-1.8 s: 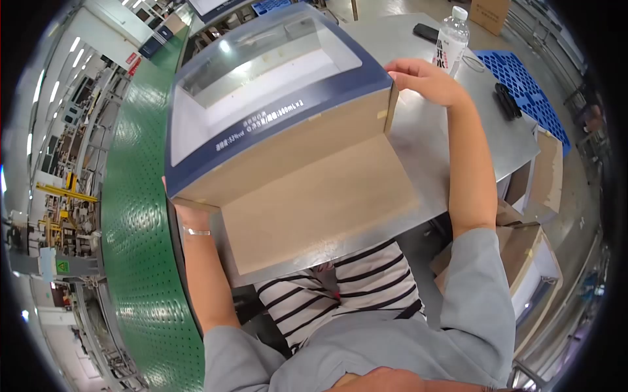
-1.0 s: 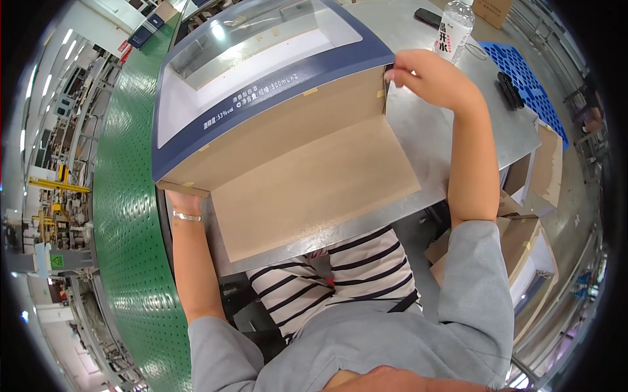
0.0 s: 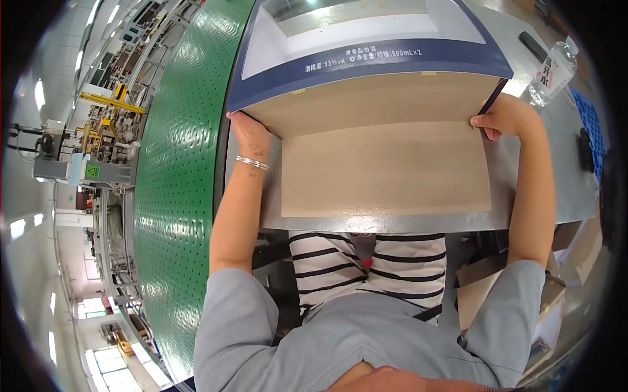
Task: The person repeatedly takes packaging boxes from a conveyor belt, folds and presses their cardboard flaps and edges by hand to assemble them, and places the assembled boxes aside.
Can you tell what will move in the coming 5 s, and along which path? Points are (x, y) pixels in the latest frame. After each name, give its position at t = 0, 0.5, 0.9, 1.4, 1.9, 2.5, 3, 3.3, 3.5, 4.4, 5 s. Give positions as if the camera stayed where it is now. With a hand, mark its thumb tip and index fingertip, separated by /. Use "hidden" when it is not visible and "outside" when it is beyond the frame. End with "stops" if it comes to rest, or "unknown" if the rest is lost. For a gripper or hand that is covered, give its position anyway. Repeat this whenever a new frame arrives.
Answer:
navy blue gift box with clear window: (368, 83) (358, 83) (340, 51) (337, 41) (345, 26) (342, 16) (327, 10) (309, 27) (316, 35) (281, 2) (276, 4)
left hand: (234, 101)/(250, 87) (265, 136)/(249, 107) (290, 47)/(253, 38) (303, 55)/(261, 33) (312, 33)/(265, 16) (317, 34)/(271, 17) (255, 56)/(241, 55) (252, 89)/(245, 79) (266, 106)/(258, 96) (259, 24)/(233, 0) (291, 8)/outside
right hand: (477, 120)/(492, 135) (484, 123)/(498, 138) (420, 4)/outside (307, 54)/(291, 16) (434, 10)/outside outside (415, 32)/(450, 26) (412, 57)/(441, 52) (418, 69)/(441, 61) outside outside

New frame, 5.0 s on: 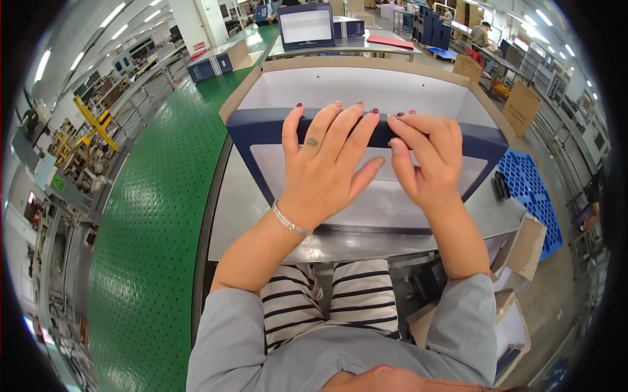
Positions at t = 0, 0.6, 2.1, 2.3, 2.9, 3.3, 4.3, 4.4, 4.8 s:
navy blue gift box with clear window: (365, 142) (377, 129) (408, 153) (414, 142) (384, 154) (414, 163) (472, 190) (471, 191) (466, 183)
left hand: (379, 157)/(377, 122) (330, 100)/(318, 105) (305, 189)/(301, 193) (271, 105)/(277, 119) (378, 156)/(368, 130) (354, 127)/(333, 141) (399, 112)/(389, 125) (398, 114)/(389, 127) (410, 107)/(403, 119)
right hand: (391, 143)/(393, 128) (429, 99)/(444, 117) (521, 216)/(504, 177) (481, 164)/(476, 139) (401, 117)/(400, 108) (487, 134)/(489, 149) (532, 260)/(519, 216) (541, 260)/(523, 216) (551, 217)/(516, 175)

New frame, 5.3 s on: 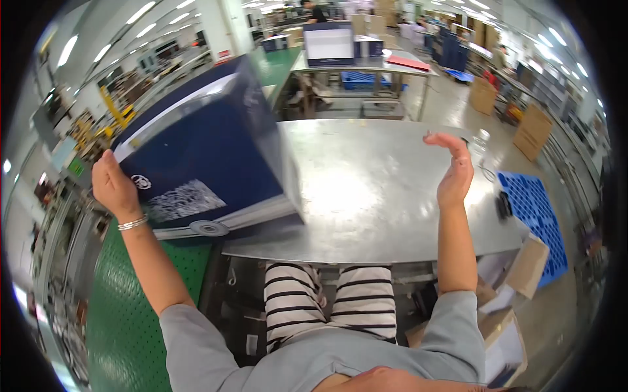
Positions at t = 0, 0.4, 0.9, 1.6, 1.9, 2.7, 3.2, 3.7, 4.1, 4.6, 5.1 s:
navy blue gift box with clear window: (208, 157) (102, 234) (94, 252) stops
left hand: (108, 153)/(117, 160) (80, 206)/(66, 208) (246, 196)/(246, 205) (241, 197)/(239, 207) (245, 192)/(243, 202) (234, 193)/(233, 202) (235, 182)/(235, 192) stops
right hand: (474, 159)/(441, 137) (355, 176)/(358, 172) (384, 174)/(376, 172) (370, 165)/(358, 162) (374, 161)/(368, 160) (364, 161)/(362, 172) (369, 159)/(367, 164) (361, 165)/(360, 160) (358, 157)/(357, 156) (343, 178)/(341, 149) (352, 187)/(352, 162)

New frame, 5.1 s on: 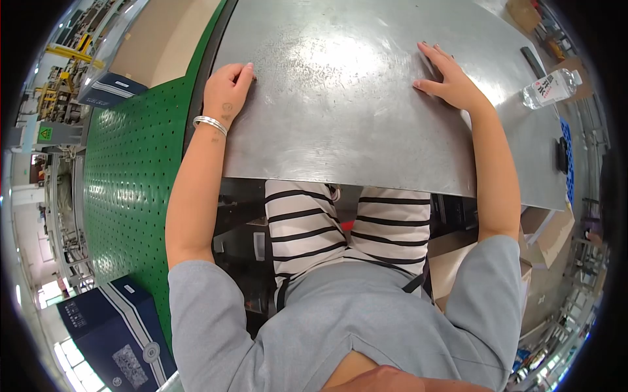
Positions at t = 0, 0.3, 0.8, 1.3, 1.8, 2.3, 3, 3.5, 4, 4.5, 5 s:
navy blue gift box with clear window: (142, 47) (142, 47) (156, 35) (144, 50) (192, 13) (393, 37) (408, 43) (390, 41) (384, 34) (388, 26) (383, 2)
left hand: (249, 68)/(247, 80) (267, 68)/(258, 78) (121, 57)/(117, 74) (112, 81)/(127, 84) (119, 94)/(130, 80) (257, 20)/(272, 22) (240, 28)/(254, 27) (245, 25)/(266, 22) (278, 42)/(279, 31) (285, 42)/(260, 4) outside
right hand: (420, 83)/(421, 48) (422, 84)/(419, 59) (412, 74)/(408, 55) (412, 72)/(409, 52) (418, 31)/(416, 33) (475, 61)/(463, 58) (483, 68)/(480, 68) (458, 92)/(468, 100) (467, 90)/(473, 95) (496, 78)/(500, 78) outside

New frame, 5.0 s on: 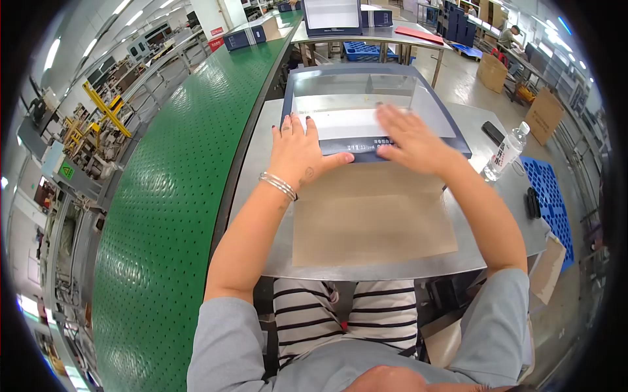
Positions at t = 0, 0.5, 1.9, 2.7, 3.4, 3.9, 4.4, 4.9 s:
navy blue gift box with clear window: (373, 152) (367, 150) (340, 145) (332, 141) (339, 132) (367, 130) (394, 149) (401, 154)
left hand: (342, 151)/(305, 121) (340, 157)/(305, 121) (261, 175)/(259, 164) (309, 147)/(296, 110) (326, 114)/(322, 113) (353, 107)/(347, 115) (421, 182)/(404, 176) (410, 202)/(391, 200)
right hand: (381, 149)/(380, 115) (410, 158)/(408, 117) (410, 187)/(441, 180) (366, 134)/(366, 109) (389, 104)/(393, 117) (384, 172)/(388, 156) (444, 193)/(438, 178) (481, 235)/(479, 188)

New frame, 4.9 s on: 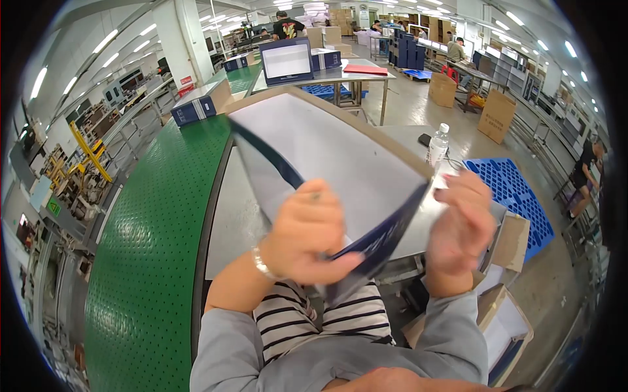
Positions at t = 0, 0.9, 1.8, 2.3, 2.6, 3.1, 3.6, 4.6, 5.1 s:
navy blue gift box with clear window: (329, 186) (400, 159) (386, 174) (409, 204) (410, 203) (458, 205) (116, 301) outside outside
left hand: (355, 251)/(323, 254) (403, 165)/(392, 146) (352, 134)/(339, 154) (321, 135)/(317, 154) (328, 135)/(326, 161) (230, 149)/(235, 154) (58, 283)/(58, 296) (243, 210)/(247, 212) (244, 210)/(247, 213)
right hand: (473, 273)/(455, 204) (400, 143)/(401, 135) (462, 170)/(468, 172) (498, 242)/(491, 227) (513, 236)/(489, 236) (522, 184)/(496, 161) (548, 303)/(522, 297) (569, 302)/(517, 375) (510, 235)/(451, 295)

